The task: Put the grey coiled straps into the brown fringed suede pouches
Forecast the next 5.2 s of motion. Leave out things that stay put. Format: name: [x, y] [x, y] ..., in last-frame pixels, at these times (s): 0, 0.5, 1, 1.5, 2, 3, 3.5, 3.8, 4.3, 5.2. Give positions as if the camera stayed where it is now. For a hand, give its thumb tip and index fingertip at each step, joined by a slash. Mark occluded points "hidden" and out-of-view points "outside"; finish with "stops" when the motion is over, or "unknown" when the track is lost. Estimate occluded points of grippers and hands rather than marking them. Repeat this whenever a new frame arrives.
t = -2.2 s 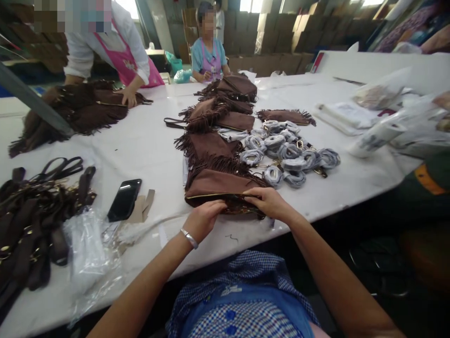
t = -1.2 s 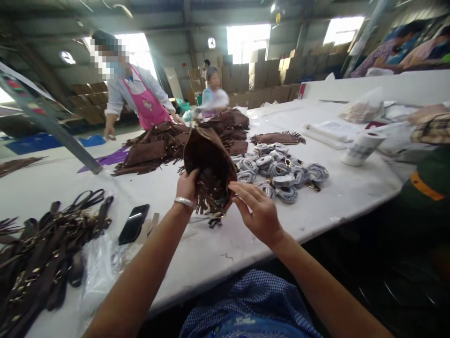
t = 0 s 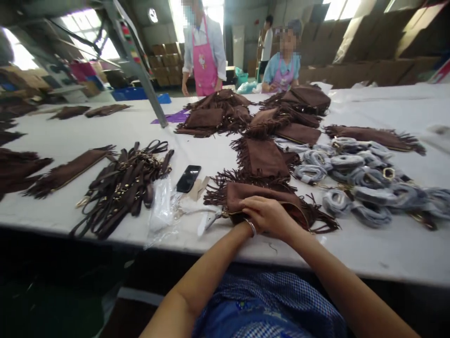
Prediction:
brown fringed suede pouch: [266, 204] [262, 204] [258, 205] stops
bundle of white plastic tag fasteners: [191, 207] [188, 206] [238, 154] [342, 227] [308, 193] [354, 213] [410, 235] [396, 239] hidden hidden
white paper strip: [202, 225] [202, 225] [265, 159] [352, 221] [295, 224] [308, 243] [315, 253] [312, 259] [302, 256] [363, 258]
right hand: [247, 209]/[239, 204] [205, 213]/[206, 209] [235, 158]/[233, 154] [324, 214]/[316, 214] [307, 212]/[300, 206] [354, 254]/[342, 249] [402, 229]/[397, 219] [392, 235]/[383, 228] outside outside/[444, 263]

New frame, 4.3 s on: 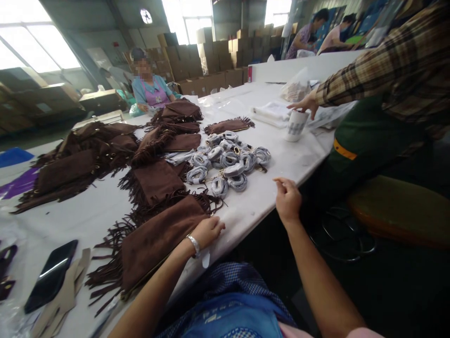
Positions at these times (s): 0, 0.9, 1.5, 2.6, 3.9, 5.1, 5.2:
white paper strip: [207, 256] [235, 224] [215, 221] [213, 226] [208, 230] stops
left hand: [226, 224]/[224, 231] [236, 227]/[236, 215] [206, 238]/[214, 228] [192, 204]/[196, 200] [187, 205]/[186, 196] [177, 207]/[177, 204] [178, 208]/[178, 204]
right hand: [278, 183]/[274, 181] [258, 203]/[258, 200] [231, 222]/[232, 217] [215, 199]/[213, 197] [189, 207]/[179, 208] [195, 207]/[192, 206] [193, 208]/[191, 206]

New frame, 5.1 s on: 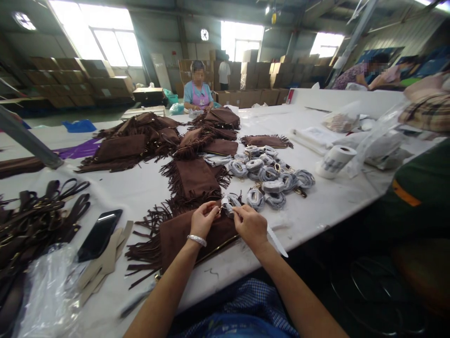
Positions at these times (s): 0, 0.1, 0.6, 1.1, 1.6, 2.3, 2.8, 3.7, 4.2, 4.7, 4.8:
brown fringed suede pouch: [191, 236] [192, 236] [193, 237] [195, 236] [201, 233] [193, 226] [198, 222] [198, 223] [195, 224] stops
grey coiled strap: [231, 202] [231, 202] [231, 202] [233, 202] [240, 207] [240, 216] [247, 216] [249, 214] [246, 211] stops
left hand: [220, 207]/[217, 203] [221, 208]/[218, 204] [226, 214]/[226, 210] [228, 209]/[230, 205] [220, 252]/[230, 248] [220, 232]/[223, 224] [221, 220]/[230, 210] [222, 228]/[225, 225] [222, 227]/[224, 222] stops
right hand: [237, 212]/[232, 209] [235, 212]/[231, 210] [230, 210]/[227, 210] [228, 215]/[225, 208] [247, 210]/[241, 212] [227, 239]/[221, 239] [236, 234]/[231, 229] [234, 227]/[237, 230] unknown

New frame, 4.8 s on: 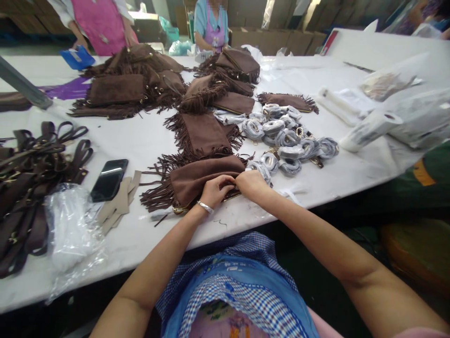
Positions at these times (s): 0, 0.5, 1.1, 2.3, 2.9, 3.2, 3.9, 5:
grey coiled strap: [257, 172] [257, 174] [256, 178] [259, 177] [259, 178] [258, 179] [260, 183] [266, 198]
left hand: [233, 187]/[237, 181] [226, 189]/[232, 169] [222, 185]/[226, 184] [246, 189]/[244, 183] [246, 190]/[244, 182] [245, 190]/[243, 183] [228, 187]/[235, 178] [207, 174]/[214, 162]
right hand: [238, 183]/[239, 184] [241, 186]/[240, 184] [256, 189]/[254, 189] [250, 186]/[246, 183] [248, 188]/[244, 186] [248, 189]/[243, 187] [266, 185]/[250, 174] [268, 197]/[266, 199]

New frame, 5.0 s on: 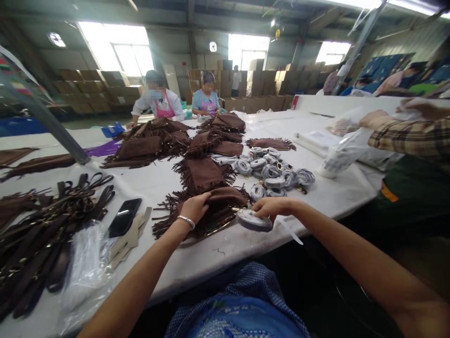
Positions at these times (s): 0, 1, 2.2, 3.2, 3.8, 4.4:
brown fringed suede pouch: [210, 210] [216, 212] [218, 214] [218, 216] [220, 217] [208, 221]
grey coiled strap: [254, 221] [243, 241] hidden hidden hidden hidden
left hand: [206, 205]/[211, 195] [211, 203]/[214, 198] [189, 257]/[190, 254] [194, 264]/[198, 256] [194, 267]/[197, 258] [164, 263]/[166, 259]
right hand: [255, 219]/[254, 222] [242, 235]/[243, 241] [196, 260]/[195, 255] [193, 269]/[191, 274] [195, 263]/[201, 276] [239, 227]/[245, 230]

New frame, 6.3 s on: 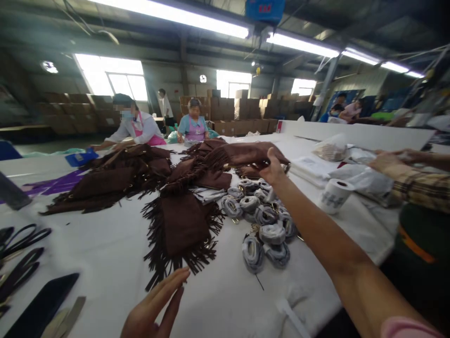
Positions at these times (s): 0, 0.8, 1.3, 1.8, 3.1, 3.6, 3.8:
brown fringed suede pouch: [246, 155] [265, 174] stops
brown fringed suede pouch: [183, 223] [173, 229] [137, 322] outside outside [180, 306] [166, 318]
left hand: [179, 298]/[188, 275] [144, 238]/[151, 230] outside/[83, 328] outside/[148, 314] outside/[156, 323] outside/[165, 333] outside
right hand: [266, 151]/[259, 153] [202, 217]/[197, 223] [194, 261]/[192, 250] outside/[191, 322] [218, 305]/[215, 281] [222, 296]/[219, 276] [232, 328]/[232, 316]

